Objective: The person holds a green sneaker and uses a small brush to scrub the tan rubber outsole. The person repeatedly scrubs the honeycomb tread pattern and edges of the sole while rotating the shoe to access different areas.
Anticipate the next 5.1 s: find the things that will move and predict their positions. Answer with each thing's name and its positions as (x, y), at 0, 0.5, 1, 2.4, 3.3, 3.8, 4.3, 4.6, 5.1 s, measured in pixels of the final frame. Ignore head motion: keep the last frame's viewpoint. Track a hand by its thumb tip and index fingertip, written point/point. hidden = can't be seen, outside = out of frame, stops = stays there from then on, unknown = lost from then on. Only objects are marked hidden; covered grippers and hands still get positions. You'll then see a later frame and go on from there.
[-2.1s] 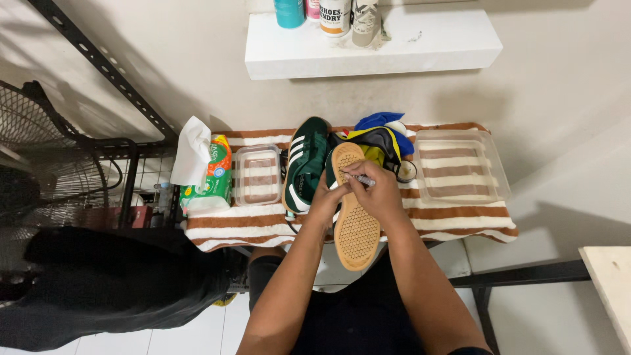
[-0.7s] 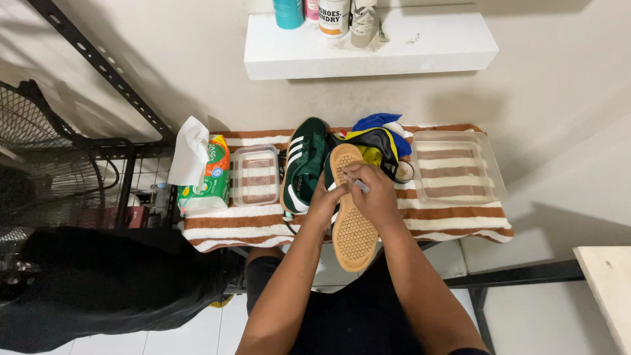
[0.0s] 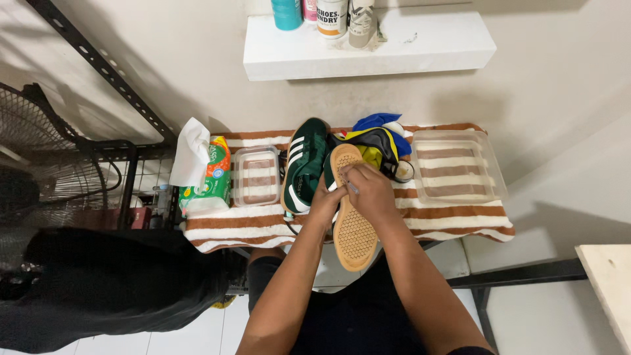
small pen-like brush with clear handle: (351, 185) (356, 181) (351, 180) (359, 179) (361, 176) (360, 175) (378, 168) (367, 175) (370, 172)
right hand: (343, 176)/(343, 179) (344, 177)/(349, 177) (343, 175)/(344, 175) (349, 178)/(347, 176) (345, 175)/(349, 174) (345, 175)/(348, 173) (359, 165)/(364, 164) (350, 171)/(358, 172) (353, 167)/(360, 167)

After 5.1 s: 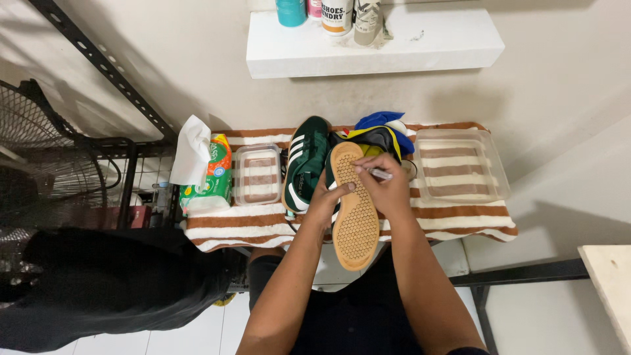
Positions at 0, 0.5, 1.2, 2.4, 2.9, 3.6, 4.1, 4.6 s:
green sneaker with tan rubber sole: (353, 205) (347, 200) (345, 193) (351, 173) (355, 166) stops
small pen-like brush with clear handle: (375, 172) (398, 185) (414, 188) (428, 136) (359, 175) stops
left hand: (357, 186)/(334, 163) (343, 180)/(331, 161) (341, 174)/(320, 156) (329, 202)/(307, 167) (339, 194)/(316, 165) (341, 195)/(320, 166) stops
right hand: (357, 167)/(364, 167) (392, 200)/(392, 194) (400, 185)/(403, 185) (409, 129)/(411, 132) (342, 174)/(351, 170) (340, 175)/(347, 173) (339, 174)/(345, 173) (344, 178)/(350, 176)

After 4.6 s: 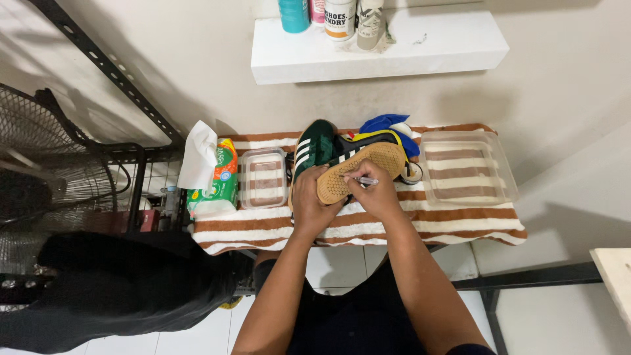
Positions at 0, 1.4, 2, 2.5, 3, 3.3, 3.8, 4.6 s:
small pen-like brush with clear handle: (361, 179) (367, 177) (363, 181) (356, 187) (360, 184) (358, 184) (350, 191) (366, 181)

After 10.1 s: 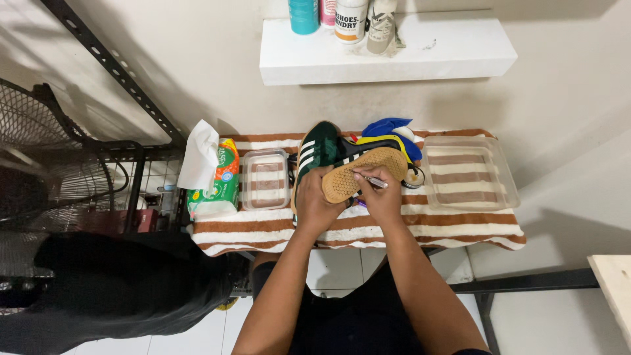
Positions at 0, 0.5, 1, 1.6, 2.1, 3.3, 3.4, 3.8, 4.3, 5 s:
small pen-like brush with clear handle: (371, 179) (368, 182) (366, 183) (363, 187) (354, 194) (369, 189) (367, 190) (365, 193) (389, 184) (411, 174)
right hand: (355, 174)/(362, 176) (351, 177)/(359, 178) (350, 179)/(356, 180) (349, 183)/(354, 183) (343, 181)/(349, 189) (351, 191)/(358, 188) (348, 191)/(355, 188) (346, 192)/(352, 190) (379, 174)/(382, 176) (398, 173)/(400, 174)

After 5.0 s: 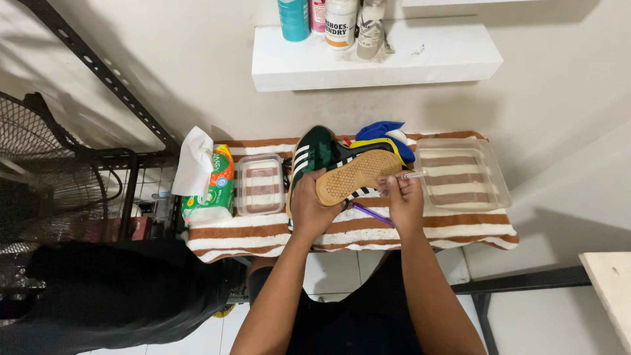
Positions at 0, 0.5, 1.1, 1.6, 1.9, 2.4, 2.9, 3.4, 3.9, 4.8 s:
green sneaker with tan rubber sole: (358, 177) (358, 177) (357, 175) (357, 177) (358, 177) (362, 172) (368, 179) (354, 188) (345, 180) (343, 180)
small pen-like brush with clear handle: (403, 177) (367, 199) (365, 198) (369, 201) (390, 193) (419, 181) (413, 166) (393, 167) (383, 182) (364, 201)
left hand: (343, 205)/(324, 172) (341, 204)/(324, 172) (342, 204)/(323, 172) (341, 205)/(323, 173) (341, 204)/(323, 172) (351, 207)/(322, 185) (368, 218)/(334, 186) (348, 169)/(337, 163) (332, 162)/(344, 163) (336, 170)/(337, 156)
right hand: (391, 176)/(392, 177) (350, 198)/(354, 192) (349, 199)/(353, 195) (352, 208)/(355, 204) (373, 192)/(374, 191) (401, 173)/(405, 176) (394, 157)/(396, 162) (374, 161)/(374, 164) (363, 179)/(367, 178) (348, 200)/(351, 199)

